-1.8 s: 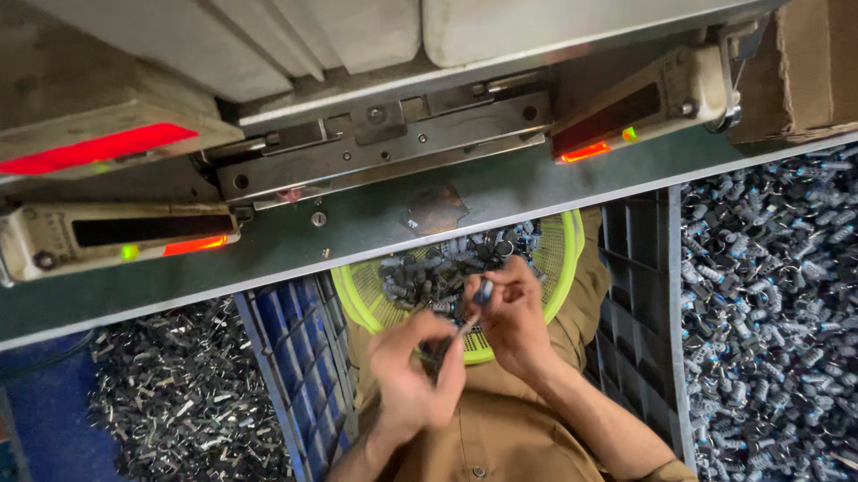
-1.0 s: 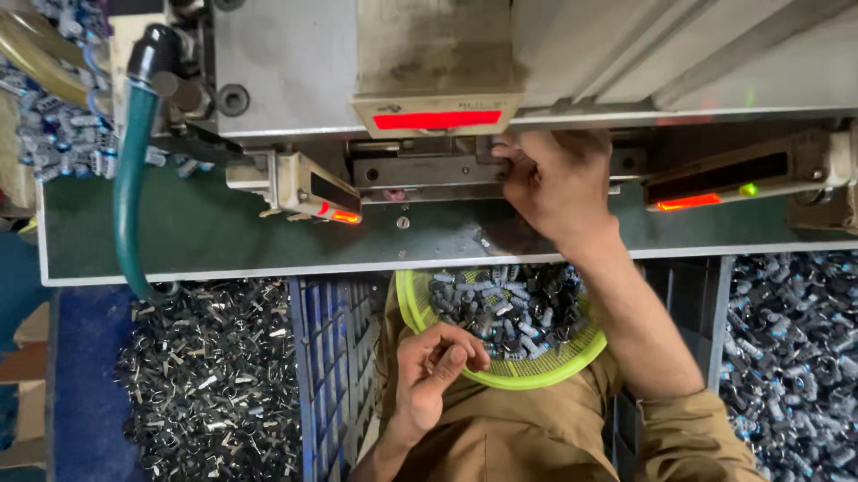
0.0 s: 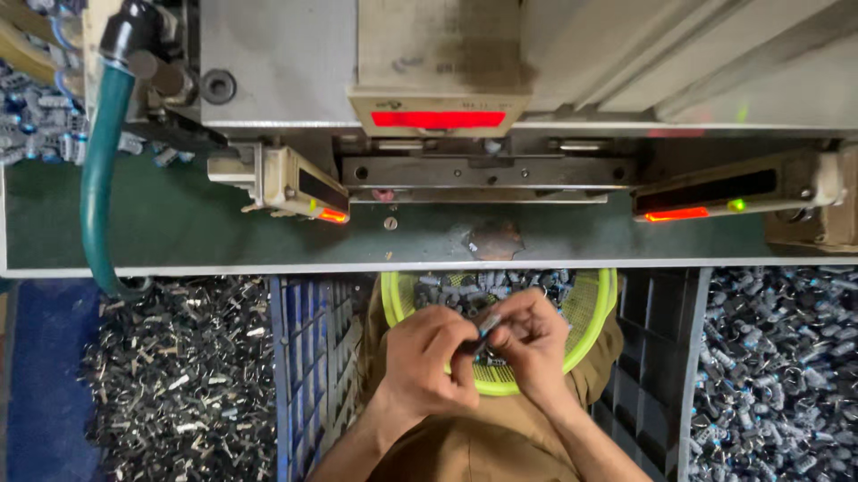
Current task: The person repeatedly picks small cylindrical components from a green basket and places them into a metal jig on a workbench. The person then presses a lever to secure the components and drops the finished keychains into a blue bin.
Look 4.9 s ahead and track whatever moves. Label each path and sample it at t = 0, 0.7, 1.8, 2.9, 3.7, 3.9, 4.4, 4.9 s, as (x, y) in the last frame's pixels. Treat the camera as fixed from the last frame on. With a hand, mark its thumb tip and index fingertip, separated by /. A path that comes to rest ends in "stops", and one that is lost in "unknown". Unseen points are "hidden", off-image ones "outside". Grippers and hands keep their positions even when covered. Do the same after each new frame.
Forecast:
grey and blue lock cylinder: (488, 325) (492, 146) (465, 150) hidden hidden hidden hidden hidden
grey and blue lock cylinder: hidden hidden (489, 328) (493, 151) (493, 151) (493, 151) (493, 151) hidden
grey and blue lock cylinder: hidden hidden hidden hidden hidden (503, 338) (502, 342) (557, 343)
grey and blue lock cylinder: hidden hidden hidden hidden hidden hidden (479, 326) (480, 351)
black-headed keys on ring: hidden hidden hidden hidden (479, 333) (490, 342) (491, 359) (487, 395)
left hand: (459, 350)/(468, 335) (460, 358)/(454, 340) (484, 334)/(489, 315) (360, 440)/(376, 423) (473, 334)/(477, 317) (491, 348)/(499, 328) (496, 384)/(504, 371) (473, 424)/(477, 422)
right hand: (493, 335)/(500, 318) (525, 156)/(514, 142) (505, 336)/(507, 321) (522, 188)/(535, 168) (509, 319)/(510, 309) (511, 342)/(515, 329) (504, 349)/(519, 334) (561, 353)/(569, 336)

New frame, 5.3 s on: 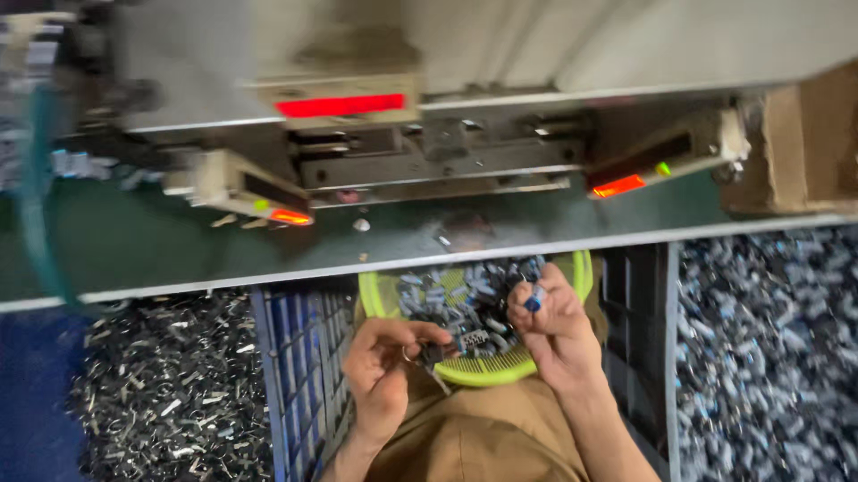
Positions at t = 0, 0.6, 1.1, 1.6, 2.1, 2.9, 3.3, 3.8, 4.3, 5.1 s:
grey and blue lock cylinder: (534, 300) (496, 289) (453, 130) (458, 132) (458, 132) hidden hidden hidden hidden hidden
grey and blue lock cylinder: (472, 340) hidden hidden (462, 304) (482, 312) (465, 125) (435, 130) (445, 128) (445, 128) hidden
grey and blue lock cylinder: hidden hidden hidden hidden hidden hidden hidden (473, 314) (499, 312) (511, 250)
black-headed keys on ring: (430, 355) (409, 309) hidden hidden hidden hidden hidden hidden hidden hidden
left hand: (417, 348)/(411, 337) (429, 321)/(414, 299) (422, 324)/(401, 304) (442, 310)/(424, 288) (450, 335)/(448, 330) (444, 288)/(447, 288) (501, 288)/(487, 284) (468, 334)/(454, 327) (489, 325)/(485, 310) (442, 331)/(453, 314)
right hand: (535, 315)/(544, 287) (496, 292)/(519, 278) (475, 140)/(460, 119) (464, 309)/(463, 295) (479, 311)/(493, 298) (475, 122)/(467, 118) (474, 151)/(445, 118) (485, 316)/(485, 289) (508, 320)/(515, 305) (511, 250)/(537, 238)

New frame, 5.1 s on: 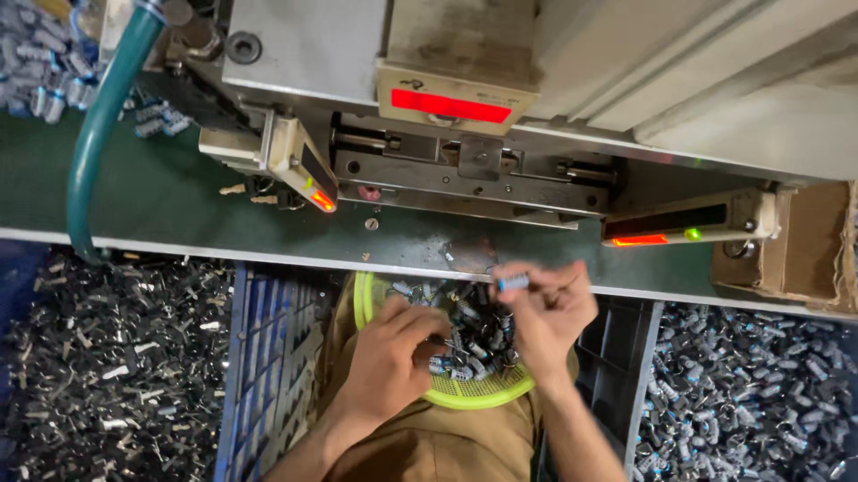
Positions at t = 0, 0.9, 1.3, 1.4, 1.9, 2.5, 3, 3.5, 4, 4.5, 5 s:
grey and blue lock cylinder: (512, 283) (483, 160) (483, 160) (483, 160) hidden hidden hidden hidden hidden hidden hidden
grey and blue lock cylinder: hidden (451, 322) (463, 333) (458, 337) (508, 234) (462, 152) (473, 165) (473, 165) (473, 165) hidden hidden
grey and blue lock cylinder: hidden hidden hidden hidden hidden hidden (460, 345) (486, 340) (452, 347) (475, 340) hidden
black-headed keys on ring: hidden (413, 331) (436, 344) (439, 353) hidden hidden hidden hidden hidden hidden hidden
black-headed keys on ring: hidden hidden hidden hidden hidden hidden (440, 344) (456, 352) (432, 351) (410, 350) hidden
left hand: (430, 348)/(445, 334) (428, 339)/(423, 332) (440, 348)/(441, 335) (433, 355)/(438, 340) (401, 383)/(399, 370) (480, 367)/(477, 359) (453, 352)/(451, 331) (458, 349)/(464, 338) (431, 388)/(448, 367) (432, 373)/(423, 347) (438, 358)/(434, 343)
right hand: (512, 282)/(540, 276) (446, 322)/(446, 309) (465, 341)/(478, 326) (456, 340)/(469, 327) (511, 234)/(527, 223) (490, 196)/(483, 159) (475, 343)/(480, 336) (488, 346)/(494, 336) (459, 341)/(475, 336) (470, 343)/(479, 328) (548, 333)/(555, 329)

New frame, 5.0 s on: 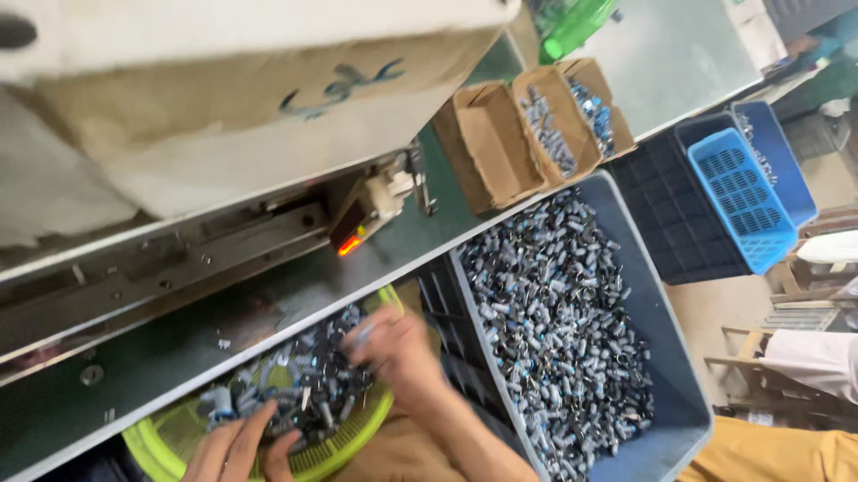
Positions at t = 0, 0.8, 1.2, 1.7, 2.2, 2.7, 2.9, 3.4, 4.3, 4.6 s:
grey and blue lock cylinder: hidden hidden (304, 413) (329, 378) (261, 281) (150, 239) (146, 242) (146, 242) hidden hidden
grey and blue lock cylinder: hidden hidden hidden hidden hidden hidden (281, 433) (295, 425) (242, 214) (195, 209)
left hand: (289, 425)/(274, 415) (301, 425)/(292, 427) (295, 424)/(275, 411) outside (296, 431)/(287, 418) (290, 444)/(288, 425) (281, 440)/(276, 419) (294, 436)/(278, 409) (254, 426)/(272, 416) (218, 449)/(255, 450)
right hand: (373, 332)/(377, 324) (421, 304)/(430, 287) (335, 407)/(319, 401) (333, 378)/(338, 367) (276, 282)/(289, 270) (176, 218)/(151, 223) (248, 290)/(219, 301) (313, 421)/(294, 420) (238, 232)/(236, 232) (196, 221)/(164, 217)

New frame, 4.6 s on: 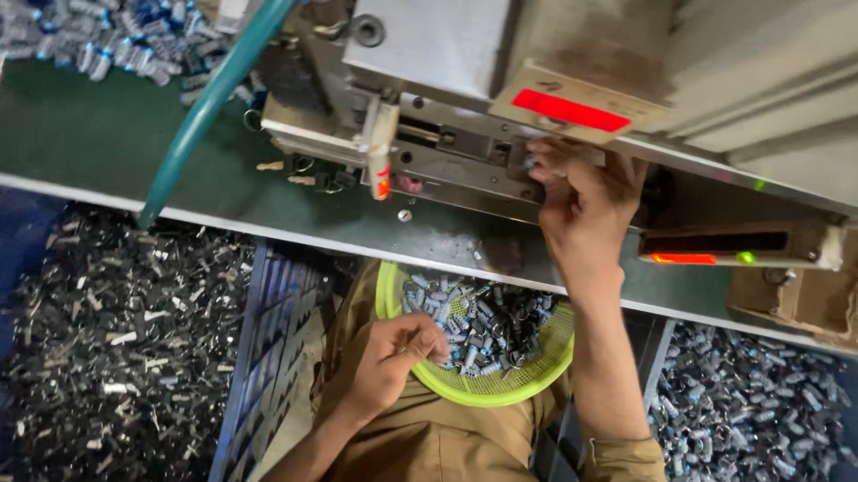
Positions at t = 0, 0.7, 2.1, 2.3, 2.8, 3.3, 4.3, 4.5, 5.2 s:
grey and blue lock cylinder: (532, 162) (510, 164) hidden hidden hidden hidden hidden hidden hidden
grey and blue lock cylinder: hidden (485, 353) (471, 156) (473, 159) (478, 165) hidden hidden hidden hidden
grey and blue lock cylinder: hidden hidden hidden hidden (473, 354) (466, 367) (514, 166) stops
left hand: (431, 334)/(441, 354) (472, 358)/(472, 340) (474, 360)/(463, 342) (460, 368)/(445, 357) (469, 362)/(450, 333) (464, 413)/(472, 400) (487, 354)/(488, 338) (477, 341)/(489, 326) (497, 355)/(498, 339)
right hand: (556, 175)/(548, 160) (499, 356)/(512, 343) (538, 233)/(534, 201) (494, 346)/(507, 326) (480, 368)/(483, 354) (472, 365)/(478, 359) (534, 190)/(525, 159) (554, 291)/(552, 280) (518, 353)/(527, 341)

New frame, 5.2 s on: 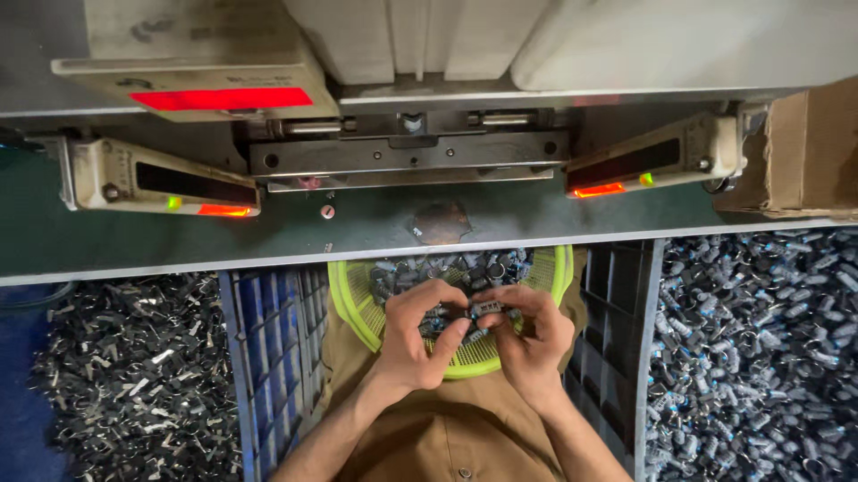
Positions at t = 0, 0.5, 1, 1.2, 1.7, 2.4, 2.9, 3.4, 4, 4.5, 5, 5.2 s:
grey and blue lock cylinder: (485, 308) (492, 273) (429, 79) (426, 75) (423, 86) hidden hidden hidden hidden hidden hidden hidden
grey and blue lock cylinder: hidden hidden hidden hidden (441, 275) (506, 224) (480, 42) (405, 115) (405, 115) hidden hidden hidden
grey and blue lock cylinder: hidden hidden hidden hidden hidden hidden hidden hidden (434, 314) (450, 289) (413, 111) (410, 116)
black-headed keys on ring: (449, 315) (426, 309) hidden hidden hidden hidden hidden hidden hidden hidden hidden hidden
black-headed keys on ring: hidden hidden hidden hidden hidden hidden hidden hidden (390, 326) (404, 346) hidden hidden
left hand: (463, 323)/(459, 307) (442, 308)/(436, 302) (464, 281)/(472, 297) (454, 276)/(464, 290) (423, 287)/(407, 260) (370, 291)/(394, 283) (420, 304)/(416, 296) (398, 298)/(403, 281) (414, 329)/(396, 320) (396, 335)/(398, 325) (375, 325)/(394, 329) (364, 326)/(383, 335)
right hand: (496, 311)/(499, 298) (494, 271)/(512, 255) (462, 57)/(485, 56) (491, 70)/(492, 54) (447, 237)/(445, 210) (465, 199)/(462, 182) (477, 55)/(476, 43) (437, 202)/(425, 213) (446, 319)/(441, 306) (454, 290)/(471, 282) (446, 108)/(422, 100) (458, 216)/(444, 222)

